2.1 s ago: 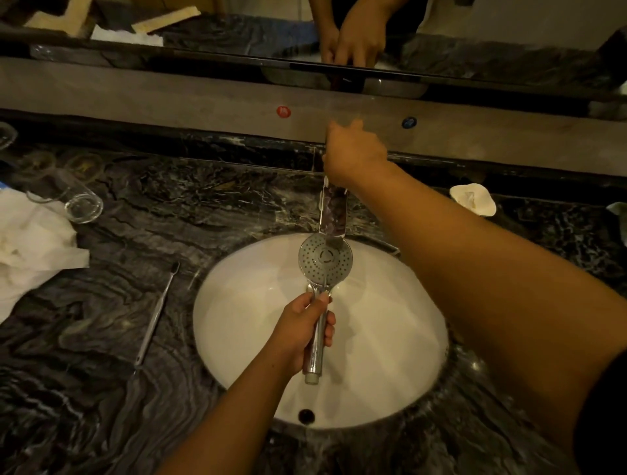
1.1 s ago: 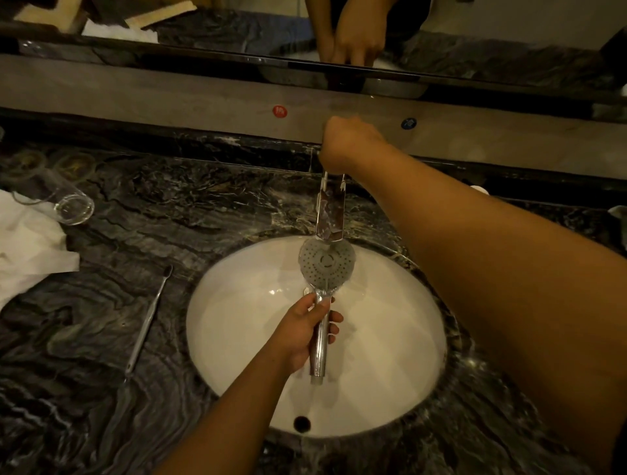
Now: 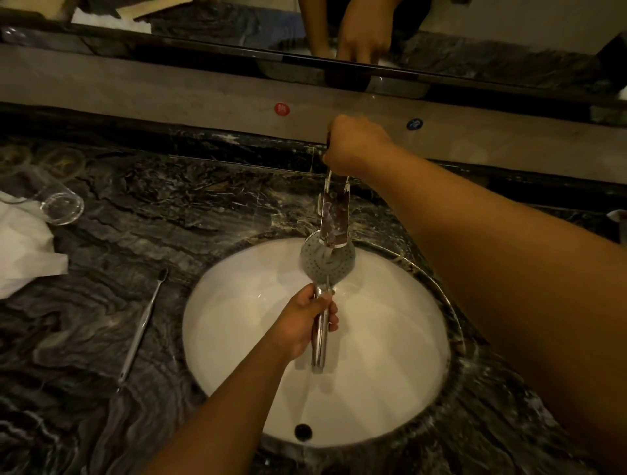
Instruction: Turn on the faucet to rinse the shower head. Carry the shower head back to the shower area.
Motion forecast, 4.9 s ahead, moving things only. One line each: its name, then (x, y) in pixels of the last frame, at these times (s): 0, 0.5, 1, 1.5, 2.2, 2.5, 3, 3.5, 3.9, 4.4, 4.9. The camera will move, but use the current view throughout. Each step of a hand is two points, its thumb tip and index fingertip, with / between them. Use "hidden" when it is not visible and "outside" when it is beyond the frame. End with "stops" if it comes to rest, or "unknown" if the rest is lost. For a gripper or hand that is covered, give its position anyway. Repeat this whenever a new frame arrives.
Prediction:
chrome handheld shower head: (325, 281) (320, 303) (325, 286) (320, 289) (302, 303) (297, 301) (297, 274) (171, 264) hidden hidden hidden
chrome sink faucet lever: (344, 146) (346, 147) (345, 147) (344, 155) (345, 156) (357, 169) (357, 169) (357, 169) hidden hidden hidden
left hand: (332, 295)/(336, 295) (326, 318)/(331, 320) (331, 294)/(340, 303) (324, 298)/(334, 307) (304, 323)/(315, 320) (303, 326)/(313, 321) (305, 303)/(312, 287) (212, 339)/(200, 294) outside unknown
right hand: (327, 157)/(330, 145) (331, 159)/(333, 140) (332, 158)/(333, 144) (329, 160)/(334, 141) (322, 143)/(343, 132) (374, 244)/(382, 227) (310, 372)/(308, 353) (230, 389)/(214, 356) outside unknown

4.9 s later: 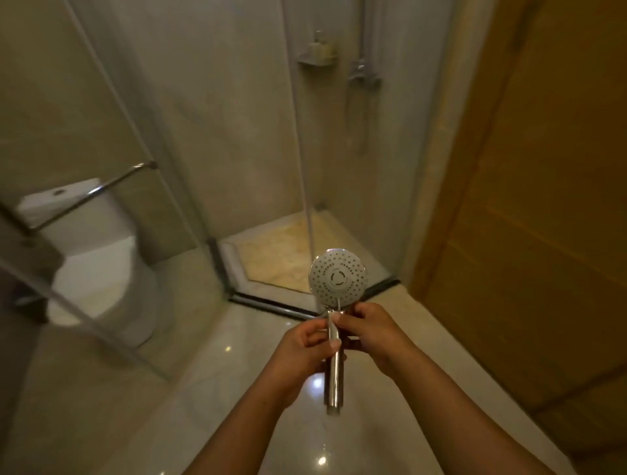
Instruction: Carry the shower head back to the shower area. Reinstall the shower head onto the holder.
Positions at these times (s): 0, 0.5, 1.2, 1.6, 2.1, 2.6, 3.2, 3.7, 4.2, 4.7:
chrome handheld shower head: (337, 302) (269, 231) (242, 146) (263, 112) (302, 96) (334, 81) (363, 49) outside outside outside
flexible metal shower hose: (359, 149) (359, 149) (359, 149) (359, 149) (359, 149) (359, 149) (359, 149) (359, 149) (405, 63) (410, 84)
left hand: (341, 342)/(341, 325) (273, 254)/(276, 253) (235, 162)/(238, 161) (256, 127)/(260, 127) (287, 108)/(292, 110) (322, 99)/(323, 95) (345, 72)/(350, 73) outside outside outside
right hand: (332, 315)/(329, 316) (268, 238)/(267, 239) (242, 153)/(241, 154) (262, 118)/(260, 120) (291, 109)/(292, 112) (323, 89)/(325, 96) (354, 61)/(353, 66) (377, 11)/(375, 13) outside outside

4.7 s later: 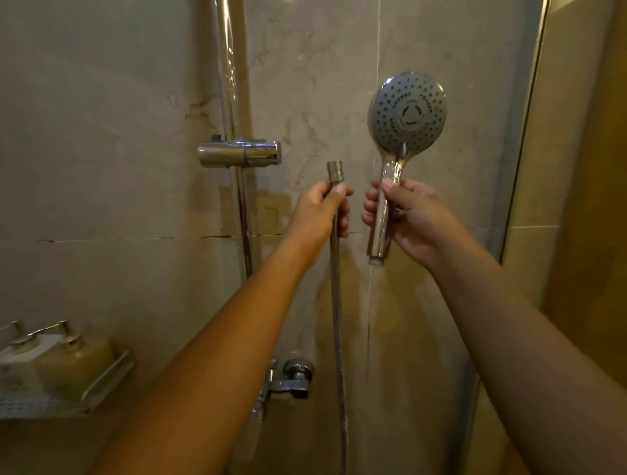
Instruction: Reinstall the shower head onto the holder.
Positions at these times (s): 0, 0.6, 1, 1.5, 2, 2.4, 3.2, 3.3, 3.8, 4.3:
chrome handheld shower head: (399, 147) (363, 182) (332, 222) (319, 250) (324, 261) (321, 273) (321, 285) (320, 286) (341, 298) (346, 296)
flexible metal shower hose: (339, 348) outside outside outside outside outside outside outside outside outside
left hand: (340, 187)/(352, 192) (347, 325)/(362, 336) (333, 363)/(349, 383) (326, 390)/(335, 414) (319, 398)/(322, 414) (327, 412)/(328, 434) (329, 422)/(330, 446) (334, 436)/(335, 451) (335, 436)/(333, 457) (327, 432)/(327, 452)
right hand: (379, 185)/(370, 186) (347, 213)/(338, 214) (321, 257)/(312, 255) (310, 286)/(303, 284) (307, 293)/(307, 293) (305, 307)/(311, 306) (317, 297)/(311, 310) (308, 303)/(311, 308) (318, 311)/(324, 315) (323, 304)/(325, 319)

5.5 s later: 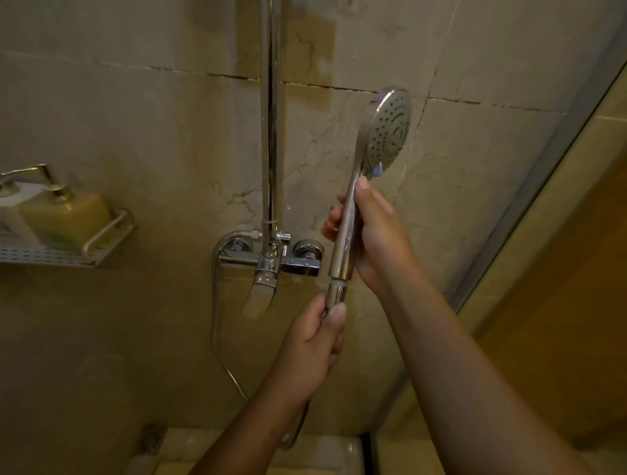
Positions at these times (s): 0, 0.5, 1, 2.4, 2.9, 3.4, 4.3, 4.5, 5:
chrome handheld shower head: (366, 166) (360, 176) (354, 172) (378, 178) (344, 176) (346, 184) (340, 154) (333, 157) (309, 163)
flexible metal shower hose: (291, 441) (301, 458) (300, 457) (298, 469) (294, 458) (295, 462) (293, 442) (289, 462) outside
left hand: (345, 307)/(342, 321) (347, 308)/(351, 327) (347, 313)/(350, 331) (344, 327)/(342, 344) (347, 317)/(340, 341) (340, 317)/(339, 336) (320, 295)/(321, 319) (327, 301)/(325, 322) (319, 303)/(318, 328)
right hand: (358, 179)/(339, 197) (348, 188)/(334, 205) (341, 188)/(335, 200) (361, 194)/(347, 208) (366, 204)/(323, 202) (333, 205)/(329, 215) (300, 179)/(305, 180) (322, 170)/(294, 184) (292, 189)/(296, 196)

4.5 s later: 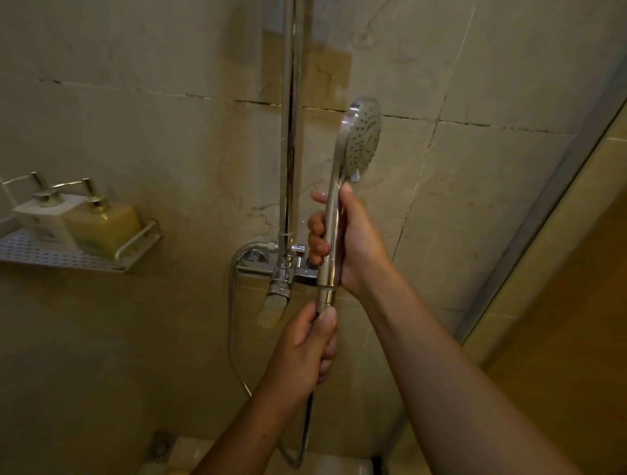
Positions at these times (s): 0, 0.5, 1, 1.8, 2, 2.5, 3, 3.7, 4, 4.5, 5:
chrome handheld shower head: (346, 174) (323, 180) (307, 177) (353, 174) (370, 170) (367, 169) (368, 179) (393, 177) (386, 179) (403, 172) (392, 237)
flexible metal shower hose: (298, 460) outside outside outside outside (302, 464) (303, 469) outside outside outside outside
left hand: (338, 309)/(335, 328) (330, 310)/(328, 335) (326, 313)/(326, 334) (337, 307)/(338, 322) (345, 311)/(345, 326) (353, 308)/(358, 330) (358, 307)/(357, 328) (356, 315)/(366, 336) (370, 320)/(368, 337) (367, 318)/(381, 340) (367, 349)/(376, 354)
right hand: (335, 186)/(310, 198) (307, 203)/(311, 210) (297, 197)/(303, 204) (336, 195)/(331, 200) (334, 197)/(339, 199) (372, 180)/(343, 202) (362, 185)/(346, 207) (382, 182)/(340, 199) (356, 194)/(359, 225) (400, 189)/(356, 210) (396, 243)/(377, 270)

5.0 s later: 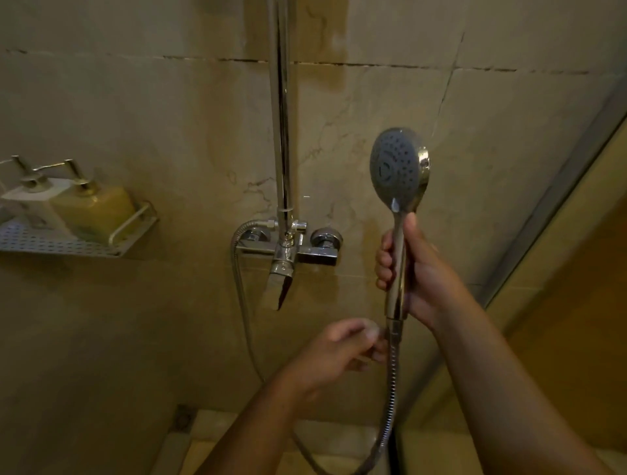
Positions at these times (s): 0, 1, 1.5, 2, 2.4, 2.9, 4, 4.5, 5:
chrome handheld shower head: (402, 208) (456, 347) (478, 361) (476, 357) (484, 363) (476, 361) (445, 332) (421, 311) (419, 237)
flexible metal shower hose: (364, 466) (265, 433) (290, 401) (283, 412) (277, 420) (286, 404) (281, 407) (266, 416) (304, 394)
chrome shower mixer lever: (276, 291) (272, 287) (275, 295) (275, 295) (275, 296) (275, 296) (277, 287) (280, 279) (277, 274)
left hand: (376, 330)/(386, 335) (296, 256)/(294, 272) (300, 262)/(295, 273) (301, 261)/(295, 273) (302, 262)/(296, 273) (301, 263)/(295, 274) (295, 260)/(296, 272) stops
right hand: (406, 214)/(385, 245) (453, 349)/(441, 379) (471, 363)/(471, 400) (469, 361)/(469, 394) (474, 367)/(475, 399) (467, 367)/(465, 397) (444, 336)/(430, 366) (404, 328)/(408, 342) (403, 253)/(405, 260)

